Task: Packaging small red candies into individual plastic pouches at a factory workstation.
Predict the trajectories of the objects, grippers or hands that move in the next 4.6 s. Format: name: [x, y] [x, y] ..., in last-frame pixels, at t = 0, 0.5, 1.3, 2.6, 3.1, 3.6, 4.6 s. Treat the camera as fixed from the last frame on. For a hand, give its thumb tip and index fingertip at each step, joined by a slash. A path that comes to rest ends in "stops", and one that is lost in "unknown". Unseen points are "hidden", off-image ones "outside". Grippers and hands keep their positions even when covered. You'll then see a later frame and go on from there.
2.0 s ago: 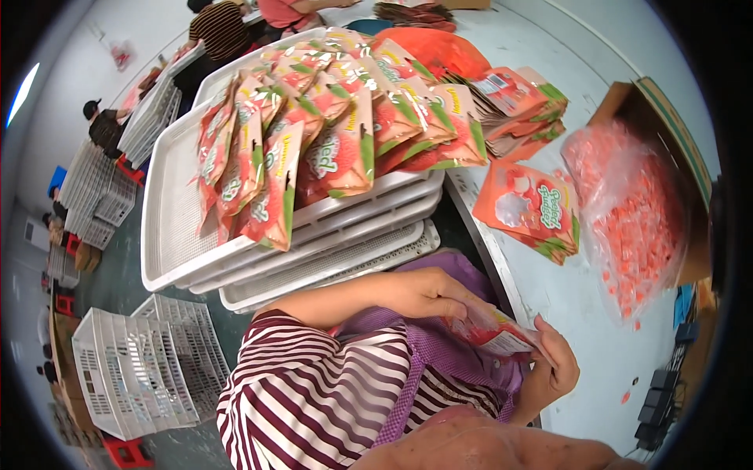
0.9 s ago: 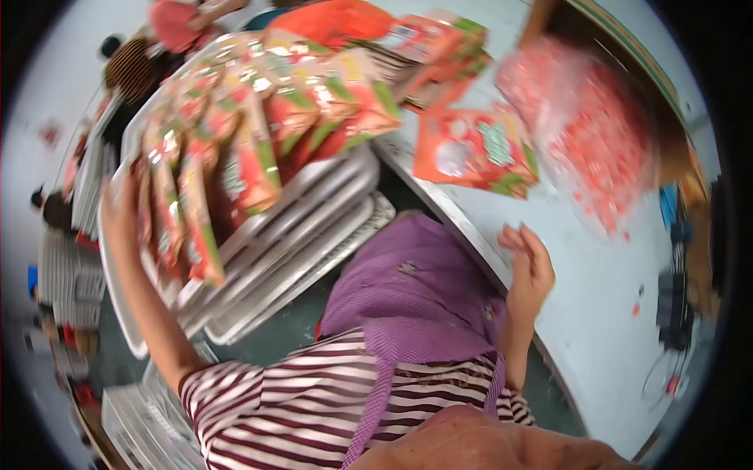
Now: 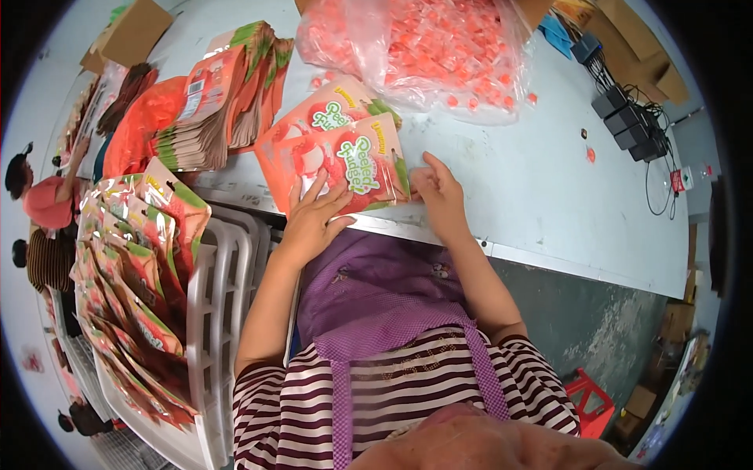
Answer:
red Peeled Fudge pouch: [347, 168] [314, 175] [323, 175] [338, 161] stops
left hand: [350, 222]/[349, 195] [373, 208]/[361, 192] [362, 224]/[377, 204] [364, 191]/[359, 184] stops
right hand: [416, 175]/[418, 161] [375, 203]/[383, 203] [399, 194]/[395, 184] [415, 69]/[428, 48] [473, 118]/[477, 107] [517, 127]/[524, 116] [441, 206]/[447, 185]

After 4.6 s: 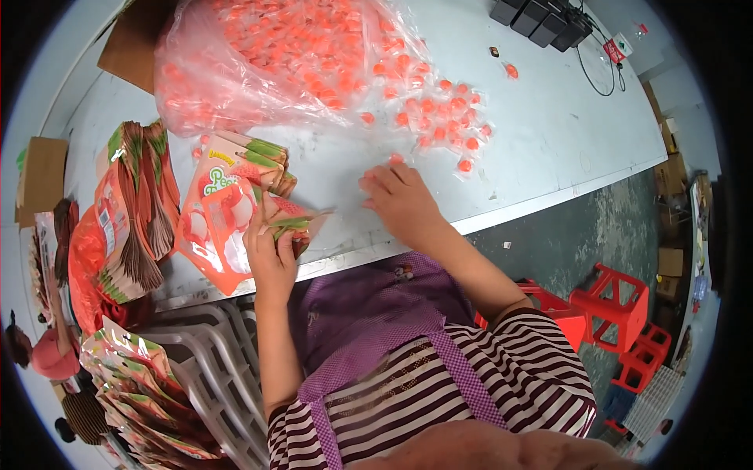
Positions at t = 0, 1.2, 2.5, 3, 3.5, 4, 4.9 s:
bunch of wrapped red candies: [386, 179] [356, 202] [356, 202] [382, 199] stops
right hand: [370, 207]/[364, 186] [457, 171]/[474, 149] [459, 139]/[465, 120] [433, 184]/[432, 165] [445, 144]/[445, 126] [419, 132]/[420, 104] [406, 138]/[404, 126]

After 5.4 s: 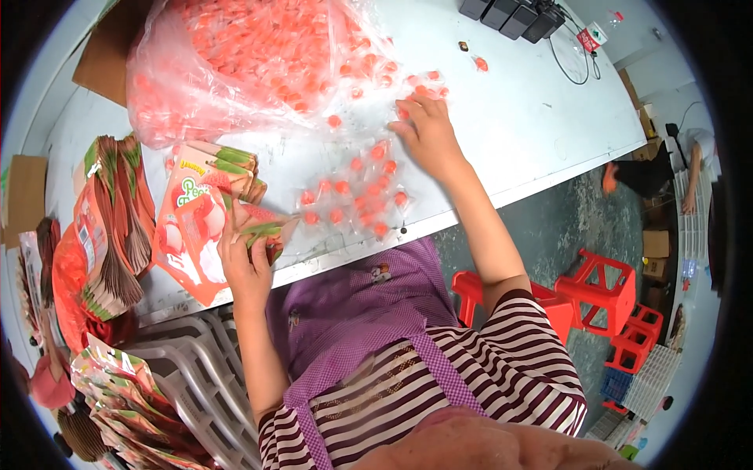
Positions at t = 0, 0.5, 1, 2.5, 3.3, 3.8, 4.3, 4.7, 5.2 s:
red Peeled Fudge pouch: [224, 237] [223, 235] [220, 232] [233, 246] [234, 265] [244, 260] [254, 258] [258, 257] [249, 276]
bunch of wrapped red candies: [359, 190] [359, 189] [352, 198] [345, 201] [303, 211] [289, 229] [287, 230] [283, 232] hidden
left hand: [258, 239]/[251, 230] [256, 236]/[249, 231] [260, 241]/[248, 231] [262, 243]/[254, 241] [277, 249]/[271, 241] [286, 245]/[282, 239] [289, 247]/[283, 242] [297, 251]/[296, 247] [269, 258]/[263, 255]
right hand: [397, 126]/[401, 108] [390, 161]/[386, 133] [384, 217]/[365, 158] [398, 179]/[397, 168] [279, 215]/[284, 203] [284, 204]/[282, 202] [293, 180]/[276, 202] [262, 194]/[269, 193] [293, 279]/[269, 250]

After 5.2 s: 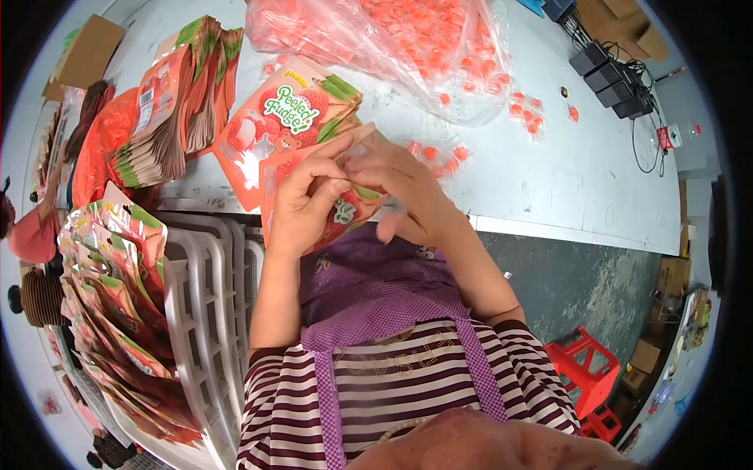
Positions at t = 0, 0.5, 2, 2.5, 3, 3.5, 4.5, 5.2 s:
red Peeled Fudge pouch: [318, 194] [333, 228] [347, 187] [348, 196] [328, 181] [350, 193] [372, 205] [356, 259]
handful of wrapped red candies: [435, 159] [435, 159] [416, 135] [382, 171] [331, 169] hidden hidden hidden
left hand: [346, 185]/[342, 180] [344, 235]/[346, 233] [377, 185]/[382, 173] [367, 188]/[369, 179] [312, 196]/[310, 189] [331, 199]/[330, 191] [356, 210]/[352, 202] [361, 249]/[360, 250]
right hand: [367, 211]/[357, 175] [365, 264]/[357, 250] [426, 128]/[402, 120] [395, 189]/[387, 167] [396, 195]/[404, 151] [391, 159]/[397, 153] [385, 221]/[380, 165] [389, 267]/[368, 251]

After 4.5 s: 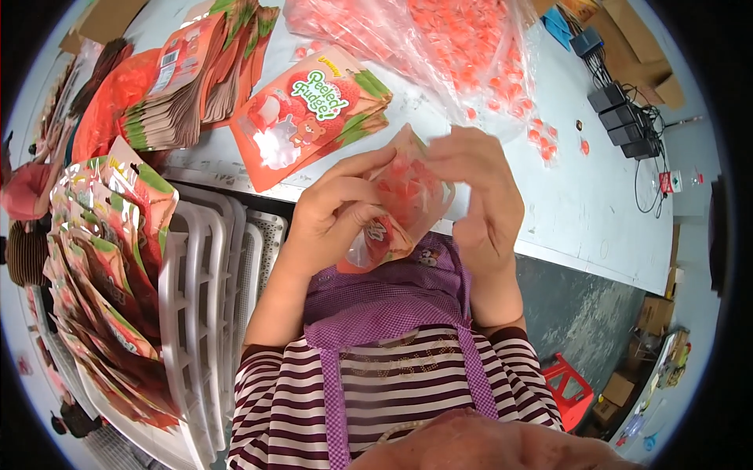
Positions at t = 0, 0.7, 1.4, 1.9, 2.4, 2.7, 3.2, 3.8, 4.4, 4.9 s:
red Peeled Fudge pouch: [398, 206] [368, 259] [384, 222] [376, 224] [371, 234] [354, 257] [332, 297] [305, 342] outside [121, 419]
left hand: [380, 208]/[378, 199] [380, 248]/[381, 249] [335, 257]/[348, 203] [322, 242]/[320, 227] [339, 244]/[331, 224] [338, 258]/[329, 235] [341, 285]/[335, 267] [306, 339]/[299, 296] [124, 465]/[116, 459] [142, 436]/[131, 426]
right hand: [425, 223]/[426, 166] [401, 270]/[382, 251] [402, 256]/[426, 225] [419, 217]/[431, 207] [418, 214]/[432, 205] [395, 253]/[400, 228] [376, 276]/[377, 265] [395, 285]/[391, 270] [401, 232]/[345, 226] [377, 238]/[339, 241]

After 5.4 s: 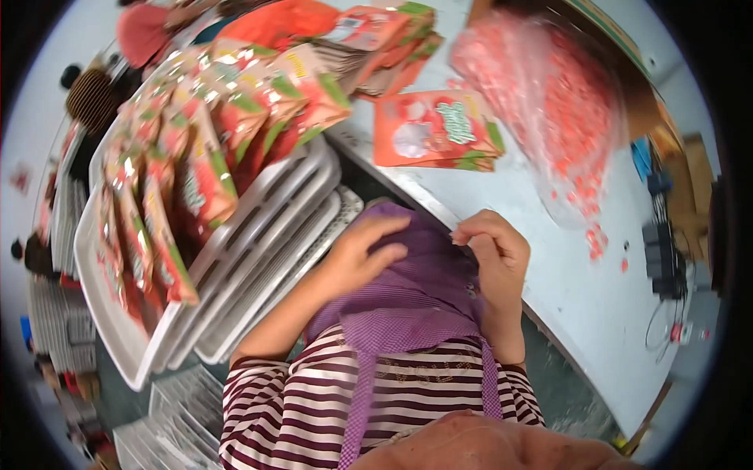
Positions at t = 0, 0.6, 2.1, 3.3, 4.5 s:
red Peeled Fudge pouch: [433, 126] [435, 161] [428, 173] [416, 171] [415, 177]
small cluster of wrapped red candies: [597, 241] [597, 241] [597, 241] [591, 247] [509, 223]
left hand: [399, 256]/[404, 224] [425, 210]/[434, 183] [439, 222]/[444, 209] [443, 197]/[437, 190] [442, 201]/[437, 190]
right hand: [479, 230]/[463, 232] [499, 191]/[507, 185] [478, 224]/[486, 226] [580, 265]/[596, 256] [527, 208]/[544, 193]

